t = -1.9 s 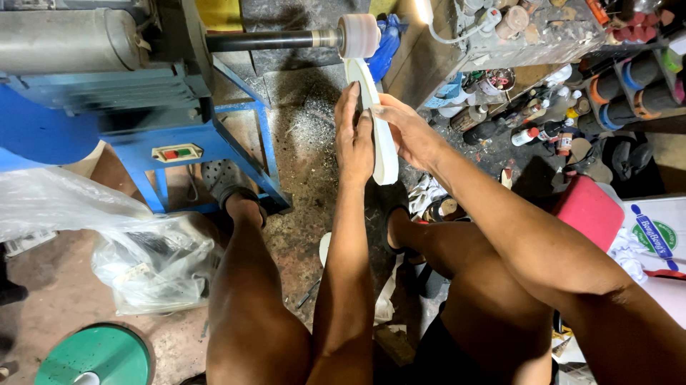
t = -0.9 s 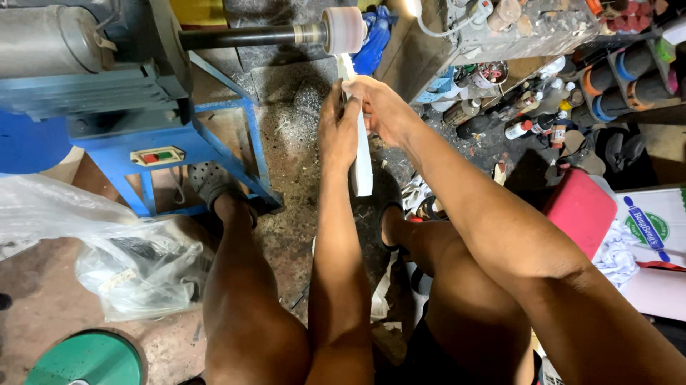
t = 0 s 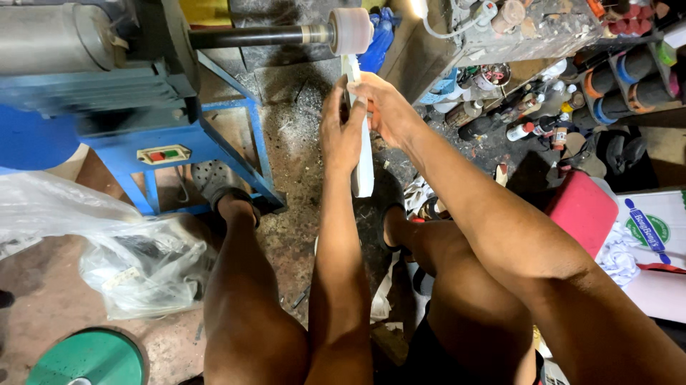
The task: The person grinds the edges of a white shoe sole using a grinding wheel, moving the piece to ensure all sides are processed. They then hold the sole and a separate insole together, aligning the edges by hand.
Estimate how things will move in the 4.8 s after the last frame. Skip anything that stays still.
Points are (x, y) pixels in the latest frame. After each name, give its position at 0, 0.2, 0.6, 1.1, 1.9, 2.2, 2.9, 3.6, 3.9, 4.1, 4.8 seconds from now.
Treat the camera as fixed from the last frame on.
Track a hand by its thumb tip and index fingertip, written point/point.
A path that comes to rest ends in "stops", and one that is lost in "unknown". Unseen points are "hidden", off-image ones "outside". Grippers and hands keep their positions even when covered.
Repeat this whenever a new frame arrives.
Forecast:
left hand: (362, 98)/(342, 73) (363, 105)/(345, 77) (364, 113)/(344, 83) (369, 120)/(346, 88) (336, 118)/(355, 101) (338, 118)/(355, 97) (357, 110)/(347, 83) (353, 88)/(347, 66) (355, 89)/(344, 66) (356, 98)/(342, 70) (366, 115)/(343, 76)
right hand: (353, 87)/(344, 80) (355, 92)/(346, 80) (356, 101)/(348, 76) (357, 111)/(351, 77) (348, 138)/(377, 60) (348, 140)/(376, 63) (349, 101)/(340, 98) (351, 71)/(347, 83) (352, 78)/(346, 86) (353, 87)/(344, 83) (355, 101)/(349, 81)

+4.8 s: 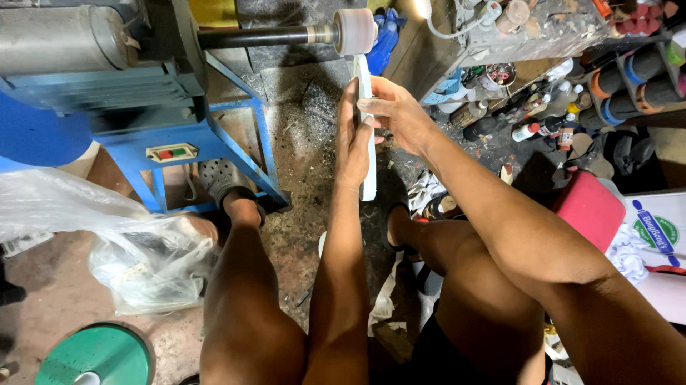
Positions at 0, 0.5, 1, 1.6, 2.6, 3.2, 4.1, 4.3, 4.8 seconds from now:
white shoe sole with yellow outline: (368, 127) (380, 127) (375, 133) (371, 132) (364, 131) (361, 124) (335, 104) stops
left hand: (372, 116)/(349, 78) (350, 114)/(360, 103) (346, 110)/(357, 105) (353, 106)/(360, 102) (362, 123)/(359, 96) (331, 104)/(352, 104) (306, 81)/(325, 75) (301, 88)/(331, 82) (307, 78)/(305, 63)
right hand: (361, 102)/(355, 83) (362, 131)/(381, 71) (368, 120)/(373, 96) (361, 90)/(354, 85) (362, 104)/(360, 78) (369, 93)/(361, 90) (343, 68)/(334, 70) (345, 67)/(335, 68) (347, 75)/(334, 75)

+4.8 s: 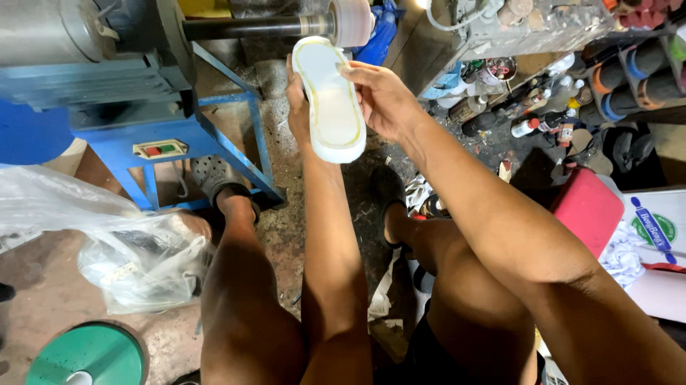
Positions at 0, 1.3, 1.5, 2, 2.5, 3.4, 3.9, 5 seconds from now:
white shoe sole with yellow outline: (331, 99) (337, 100) (338, 103) (330, 106) (323, 95) (332, 103) (329, 99) (291, 89)
left hand: (301, 72)/(299, 55) (302, 73)/(320, 51) (303, 79)/(318, 58) (298, 81)/(327, 64) (288, 70)/(335, 59) (298, 81)/(330, 64) (321, 92)/(302, 66) (328, 85)/(277, 65)
right hand: (343, 68)/(329, 68) (349, 68)/(340, 65) (351, 71)/(341, 68) (345, 76)/(336, 69) (337, 64)/(335, 61) (347, 71)/(339, 65) (350, 73)/(340, 65) (328, 66)/(321, 57)

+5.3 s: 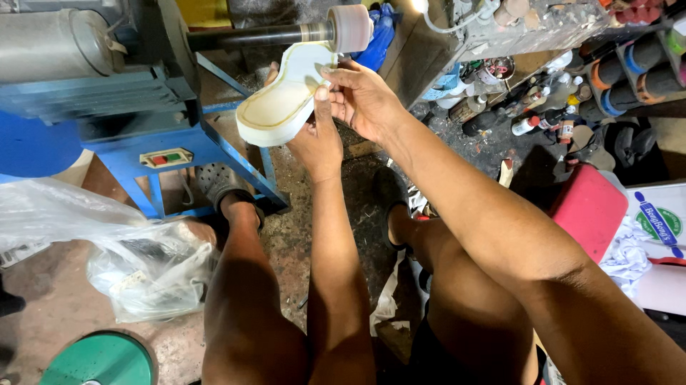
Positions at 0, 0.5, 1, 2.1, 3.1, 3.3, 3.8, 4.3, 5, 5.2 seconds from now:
left hand: (323, 86)/(275, 70) (323, 81)/(294, 70) (321, 94)/(296, 79) (318, 100)/(284, 77) (306, 95)/(279, 75) (307, 96)/(277, 74) (308, 104)/(281, 77) (321, 91)/(293, 81) (324, 90)/(310, 84) (327, 89)/(312, 84)

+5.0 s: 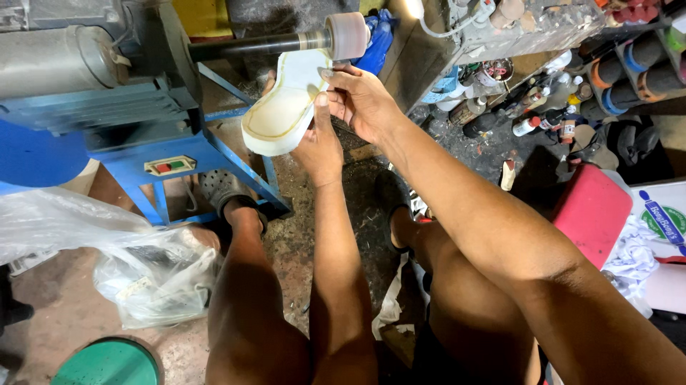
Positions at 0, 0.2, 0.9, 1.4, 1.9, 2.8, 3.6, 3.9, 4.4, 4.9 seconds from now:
white shoe sole with yellow outline: (288, 102) (290, 102) (293, 106) (293, 107) (293, 111) (280, 105) (285, 108) (286, 109) (287, 111) (276, 109)
left hand: (322, 98)/(308, 92) (325, 96)/(310, 92) (327, 104)/(292, 92) (326, 107)/(304, 95) (323, 114)/(286, 96) (307, 102)/(274, 86) (314, 109)/(280, 86) (313, 109)/(280, 89) (310, 114)/(283, 88) (294, 111)/(271, 88)
right hand: (330, 73)/(322, 70) (330, 73)/(323, 69) (335, 78)/(327, 72) (336, 81)/(329, 76) (337, 85)/(330, 79) (330, 74)/(325, 69) (336, 78)/(331, 72) (337, 79)/(331, 70) (340, 83)/(335, 72) (333, 77)/(324, 67)

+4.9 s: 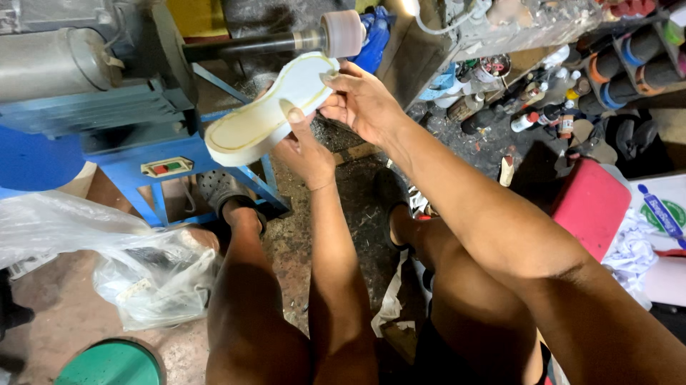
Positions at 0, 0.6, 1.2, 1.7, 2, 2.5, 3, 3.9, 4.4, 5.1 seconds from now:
white shoe sole with yellow outline: (273, 110) (282, 111) (285, 112) (287, 110) (290, 110) (296, 109) (291, 108) (314, 110) (349, 153) (354, 143)
left hand: (291, 112)/(268, 88) (301, 117)/(278, 91) (301, 118)/(281, 91) (305, 116)/(280, 91) (309, 116)/(283, 89) (317, 115)/(290, 89) (310, 112)/(288, 85) (344, 121)/(305, 97) (309, 123)/(311, 114) (298, 100)/(309, 102)
right hand: (330, 77)/(321, 67) (337, 79)/(330, 65) (338, 82)/(330, 67) (345, 81)/(335, 63) (347, 80)/(338, 63) (352, 82)/(344, 64) (348, 79)/(338, 63) (361, 87)/(354, 63) (364, 120)/(353, 108) (348, 102)/(340, 99)

